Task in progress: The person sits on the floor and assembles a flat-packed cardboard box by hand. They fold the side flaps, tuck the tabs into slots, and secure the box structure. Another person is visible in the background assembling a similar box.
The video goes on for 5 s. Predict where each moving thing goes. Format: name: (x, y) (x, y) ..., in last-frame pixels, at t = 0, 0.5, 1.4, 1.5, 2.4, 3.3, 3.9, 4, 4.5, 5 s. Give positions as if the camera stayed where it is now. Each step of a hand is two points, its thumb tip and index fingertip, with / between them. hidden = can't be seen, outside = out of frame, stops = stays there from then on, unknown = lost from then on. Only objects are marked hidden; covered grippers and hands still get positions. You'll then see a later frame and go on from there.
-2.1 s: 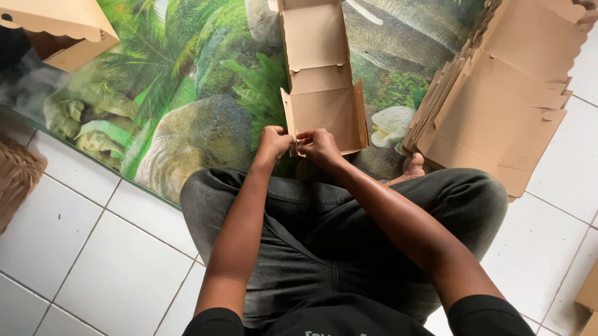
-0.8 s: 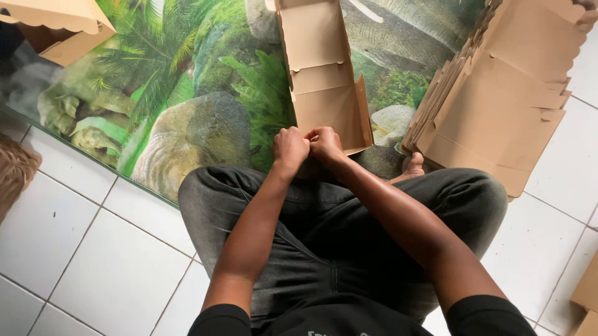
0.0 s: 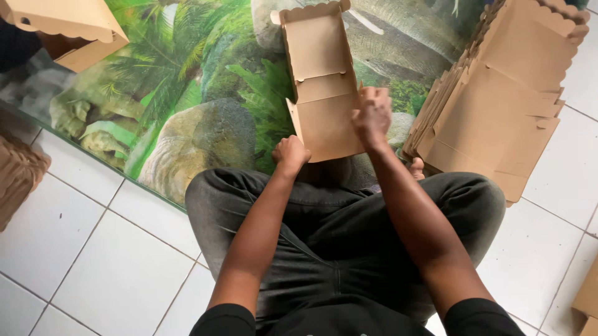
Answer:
brown cardboard box with scalloped lid: (323, 89) (321, 99) (321, 106) (320, 107) (324, 106) (325, 120) (326, 115) stops
left hand: (304, 151)/(296, 149) (304, 116)/(281, 97) (295, 103)/(295, 87) (296, 107)/(289, 83) (295, 90)/(288, 102) (302, 105)/(307, 87) (359, 133)/(350, 130) (356, 130)/(349, 129) (353, 128)/(352, 124) (350, 124)/(351, 120)
right hand: (359, 114)/(363, 96) (352, 101)/(363, 85) (343, 99)/(346, 87) (345, 104)/(351, 89) (349, 87)/(362, 96) (349, 109)/(356, 109) (365, 119)/(380, 104) (365, 128)/(385, 110) (360, 128)/(375, 114) (356, 127)/(368, 119)

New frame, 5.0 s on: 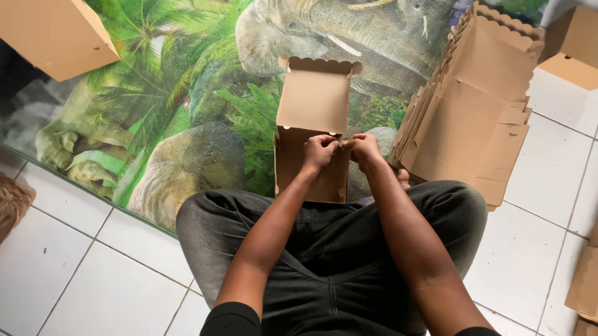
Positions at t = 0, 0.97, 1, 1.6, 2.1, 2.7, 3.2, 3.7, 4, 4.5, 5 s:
left hand: (336, 142)/(337, 138) (340, 148)/(340, 145) (341, 148)/(340, 145) (343, 143)/(341, 139) (345, 144)/(342, 140) (342, 149)/(339, 147) (269, 126)/(257, 120) (285, 141)/(281, 123) (286, 136)/(281, 122) (272, 138)/(273, 131) (279, 142)/(278, 136)
right hand: (343, 145)/(353, 137) (342, 145)/(348, 139) (343, 144)/(348, 139) (347, 143)/(346, 138) (345, 142)/(344, 140) (345, 144)/(346, 140) (345, 144)/(345, 137) (285, 143)/(290, 142) (284, 140)/(286, 138) stops

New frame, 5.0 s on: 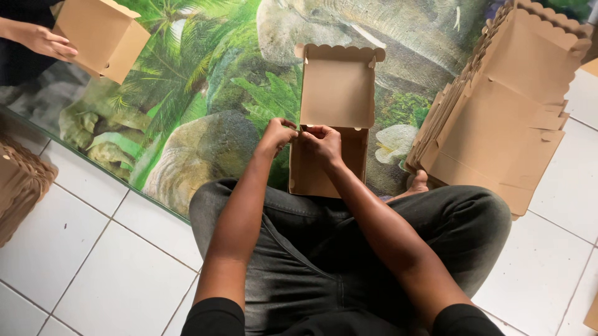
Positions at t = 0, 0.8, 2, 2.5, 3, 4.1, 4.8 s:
brown cardboard box with scalloped lid: (335, 125) (337, 124) (334, 123) (311, 110) (305, 118) (327, 112) (325, 115)
left hand: (298, 136)/(297, 129) (306, 134)/(302, 125) (295, 130)/(295, 131) (277, 93)/(285, 95) (350, 120)/(353, 99) (399, 96)/(379, 90) (369, 95)/(362, 98)
right hand: (301, 135)/(305, 128) (301, 132)/(305, 127) (300, 147)/(301, 141) (399, 117)/(414, 108) (386, 108)/(380, 104) (368, 98)/(399, 59) (367, 100)/(375, 92)

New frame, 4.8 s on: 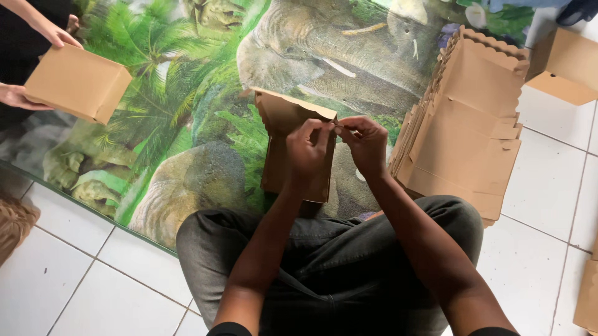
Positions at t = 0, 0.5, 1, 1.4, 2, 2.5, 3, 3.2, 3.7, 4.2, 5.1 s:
left hand: (334, 125)/(328, 128) (343, 131)/(339, 129) (340, 132)/(337, 131) (337, 132)/(336, 132) (338, 135)/(336, 135) (340, 136)/(339, 134) (340, 137)/(339, 131) (335, 135)/(333, 132) (333, 135)/(333, 137) (326, 133)/(331, 138) (325, 131)/(327, 136)
right hand: (334, 128)/(341, 121) (338, 125)/(347, 120) (337, 126)/(345, 121) (336, 128)/(346, 124) (335, 129)/(346, 126) (338, 129)/(346, 128) (339, 132)/(347, 126) (341, 133)/(343, 127) (337, 137)/(341, 128) (330, 143)/(339, 123) (329, 143)/(333, 133)

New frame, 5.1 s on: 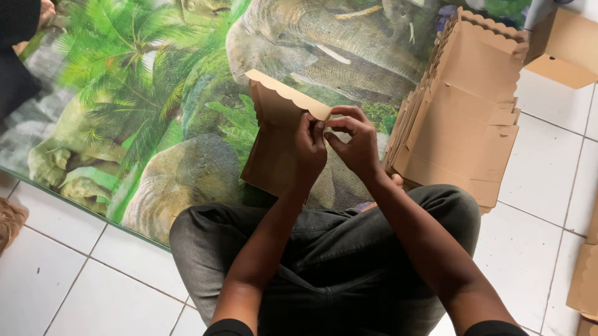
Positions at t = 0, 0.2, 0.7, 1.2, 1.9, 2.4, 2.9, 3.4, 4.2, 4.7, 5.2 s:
brown cardboard box with scalloped lid: (283, 133) (283, 134) (284, 136) (299, 144) (322, 146) (332, 148) (331, 146) (340, 148) (339, 145) stops
left hand: (319, 121)/(321, 126) (323, 121)/(326, 125) (321, 124)/(324, 124) (338, 139)/(342, 120) (298, 123)/(291, 111) (304, 128)/(308, 118) (301, 125)/(311, 119) (313, 134)/(323, 128) (311, 125)/(312, 130) (310, 127)/(307, 124) (309, 126)/(307, 127)
right hand: (324, 134)/(327, 123) (330, 129)/(329, 123) (324, 128)/(329, 123) (352, 107)/(355, 96) (310, 130)/(311, 121) (324, 124)/(318, 115) (323, 130)/(331, 122) (327, 138)/(348, 113) (327, 132)/(342, 114) (317, 128)/(341, 110) (312, 133)/(336, 115)

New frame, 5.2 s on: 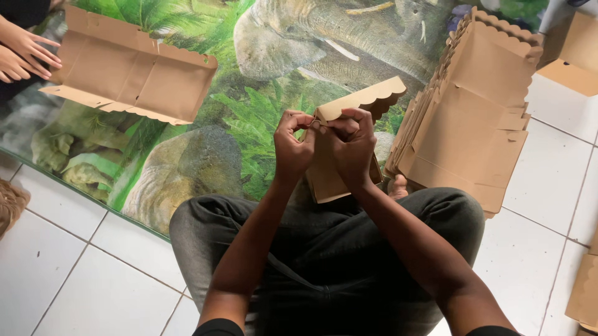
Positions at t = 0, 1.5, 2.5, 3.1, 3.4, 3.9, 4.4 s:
brown cardboard box with scalloped lid: (348, 140) (352, 141) (349, 140) (329, 150) (323, 143) (317, 143) (319, 139)
left hand: (316, 121)/(315, 122) (322, 129)/(318, 126) (319, 127)/(314, 125) (276, 118)/(277, 119) (273, 113)/(276, 117) (275, 109)/(272, 111) (274, 134)/(281, 137)
right hand: (320, 128)/(345, 111) (329, 123)/(343, 120) (404, 121)/(408, 108) (372, 109)/(370, 106) (373, 97)/(369, 104) (358, 99)/(362, 105) (354, 121)/(353, 122)

